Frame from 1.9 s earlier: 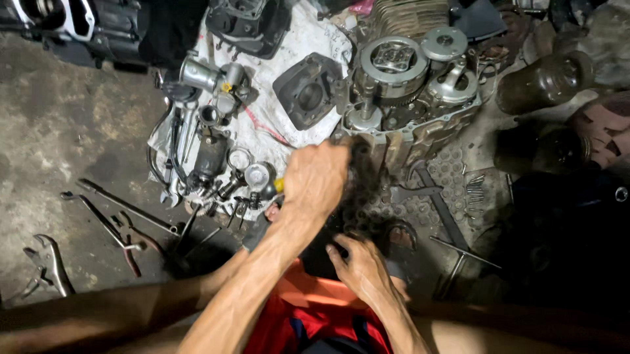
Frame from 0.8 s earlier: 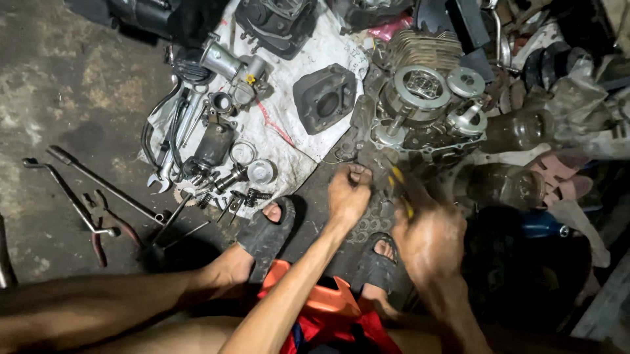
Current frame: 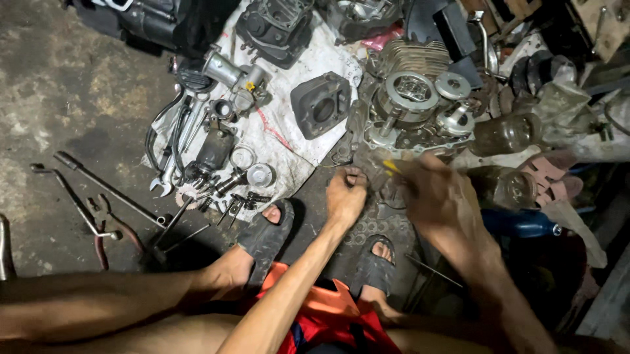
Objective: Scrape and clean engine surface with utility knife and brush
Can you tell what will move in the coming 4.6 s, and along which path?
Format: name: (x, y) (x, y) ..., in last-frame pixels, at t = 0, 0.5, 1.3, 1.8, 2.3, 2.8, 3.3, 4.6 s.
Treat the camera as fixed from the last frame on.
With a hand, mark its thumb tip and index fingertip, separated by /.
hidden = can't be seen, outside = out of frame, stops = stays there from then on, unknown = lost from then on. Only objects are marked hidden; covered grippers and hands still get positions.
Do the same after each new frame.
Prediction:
yellow utility knife: (393, 167) (394, 164) (399, 172) (398, 170) (396, 165) (391, 161) (395, 157) (381, 213)
left hand: (355, 177)/(360, 173) (355, 177)/(361, 172) (355, 175)/(361, 172) (357, 176)/(361, 171) (358, 178)/(359, 173) (351, 171)/(355, 166) (363, 176)/(357, 166) (365, 180)/(365, 188)
right hand: (396, 184)/(397, 179) (404, 170)/(404, 171) (414, 191)/(405, 182) (407, 195)/(407, 182) (404, 180)/(398, 183) (400, 168)/(415, 176) (406, 166)/(409, 167) (375, 229)/(389, 206)

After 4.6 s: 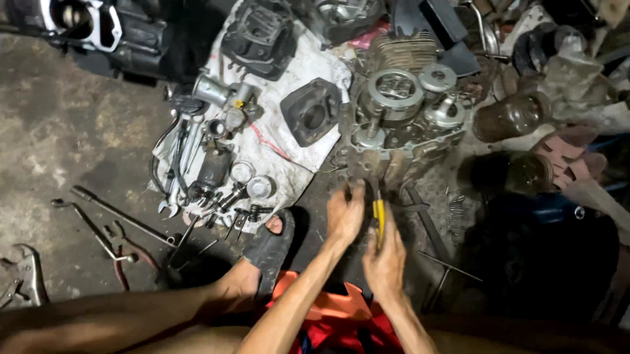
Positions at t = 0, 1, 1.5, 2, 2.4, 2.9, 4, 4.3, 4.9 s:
yellow utility knife: (379, 214) (369, 217) (370, 211) (369, 212) (366, 211) (374, 221) (374, 213) (374, 218) (363, 227)
left hand: (360, 182)/(363, 190) (370, 184)/(375, 191) (370, 185)/(373, 194) (375, 184)/(371, 203) (374, 182)/(368, 199) (379, 188)/(369, 185) (362, 186)/(361, 202) (369, 187)/(366, 200) (365, 198)/(361, 205)
right hand: (374, 230)/(387, 206) (363, 227)/(371, 202) (365, 224)/(371, 203) (360, 220)/(372, 205) (361, 226)/(367, 210) (372, 229)/(372, 223) (372, 220)/(373, 206) (371, 223)/(374, 206) (360, 237)/(362, 225)

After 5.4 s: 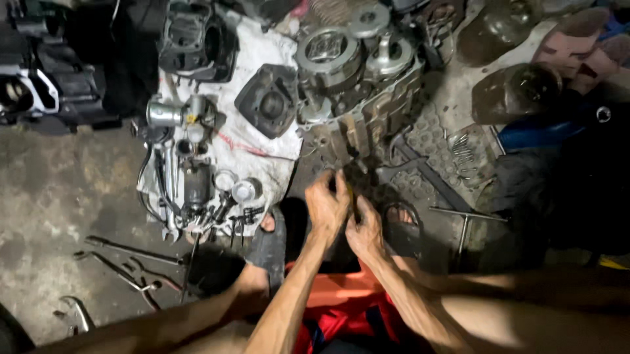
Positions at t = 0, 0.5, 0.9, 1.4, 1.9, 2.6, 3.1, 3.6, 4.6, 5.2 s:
yellow utility knife: (350, 198) (348, 190) (348, 193) (349, 191) (349, 194) (348, 201) (349, 197) (350, 192) (349, 185) (353, 212)
right hand: (351, 210)/(350, 205) (347, 204)/(349, 185) (347, 206)/(351, 188) (351, 202)/(346, 180) (350, 206)/(349, 194) (346, 211)/(344, 199) (346, 204)/(343, 201) (347, 203)/(350, 184) (350, 197)/(348, 172) (356, 188)/(346, 190)

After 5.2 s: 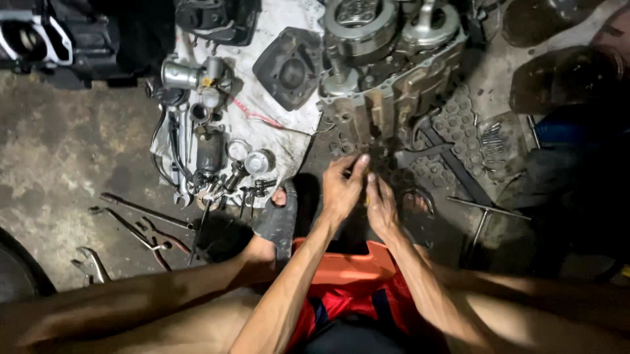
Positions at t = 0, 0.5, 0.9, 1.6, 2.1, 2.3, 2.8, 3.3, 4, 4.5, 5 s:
yellow utility knife: (367, 195) (379, 178) (377, 177) hidden hidden hidden hidden hidden hidden hidden hidden
right hand: (373, 170)/(362, 171) (384, 163)/(370, 189) (379, 163)/(371, 188) (376, 165)/(369, 185) (375, 162)/(370, 185) (379, 157)/(368, 179) (379, 155)/(370, 177) (380, 154)/(369, 175) (377, 170)/(376, 168) (375, 164)/(367, 172) (370, 169)/(363, 176)

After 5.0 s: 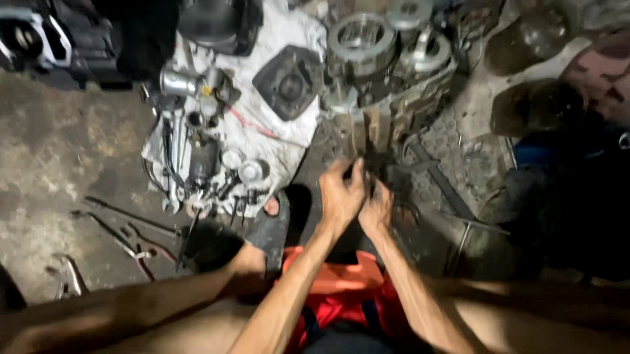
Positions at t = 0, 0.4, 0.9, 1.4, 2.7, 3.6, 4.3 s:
dark flat metal tool: (416, 167) (416, 167) (420, 154) (416, 156) (344, 213) (370, 232) (368, 236)
left hand: (360, 162)/(360, 162) (345, 167)/(346, 169) (349, 175)/(345, 174) (343, 176)/(340, 172) (339, 173)/(337, 171) (340, 178)/(336, 175) (339, 180)/(337, 174)
right hand: (366, 174)/(358, 181) (389, 172)/(389, 177) (408, 154)/(411, 162) (400, 151)/(438, 151) (355, 187)/(360, 192) (360, 187)/(363, 195) (359, 184)/(362, 191)

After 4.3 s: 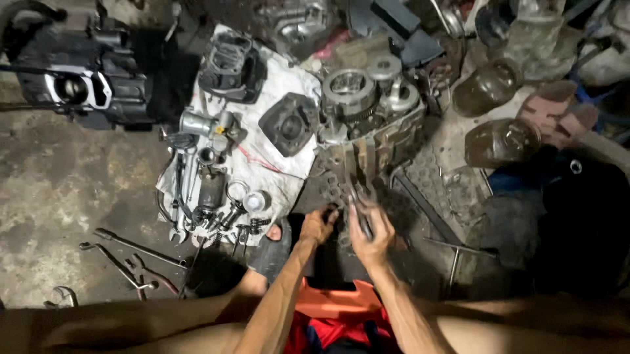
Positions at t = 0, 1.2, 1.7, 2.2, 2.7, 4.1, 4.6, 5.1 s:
dark flat metal tool: (361, 214) (374, 201) (381, 172) (367, 201) (350, 179) (316, 146) (334, 145) (336, 153)
left hand: (336, 212)/(334, 208) (327, 185)/(321, 189) (327, 192)/(323, 195) (320, 179)/(316, 181) (331, 177)/(334, 160) (335, 156)/(325, 161) (338, 157)/(331, 155) (340, 161)/(333, 159)
right hand: (354, 203)/(356, 209) (363, 201)/(367, 206) (373, 173)/(376, 176) (358, 205)/(360, 208) (353, 195)/(343, 163) (359, 201)/(362, 185) (348, 200)/(353, 188) (341, 200)/(346, 187)

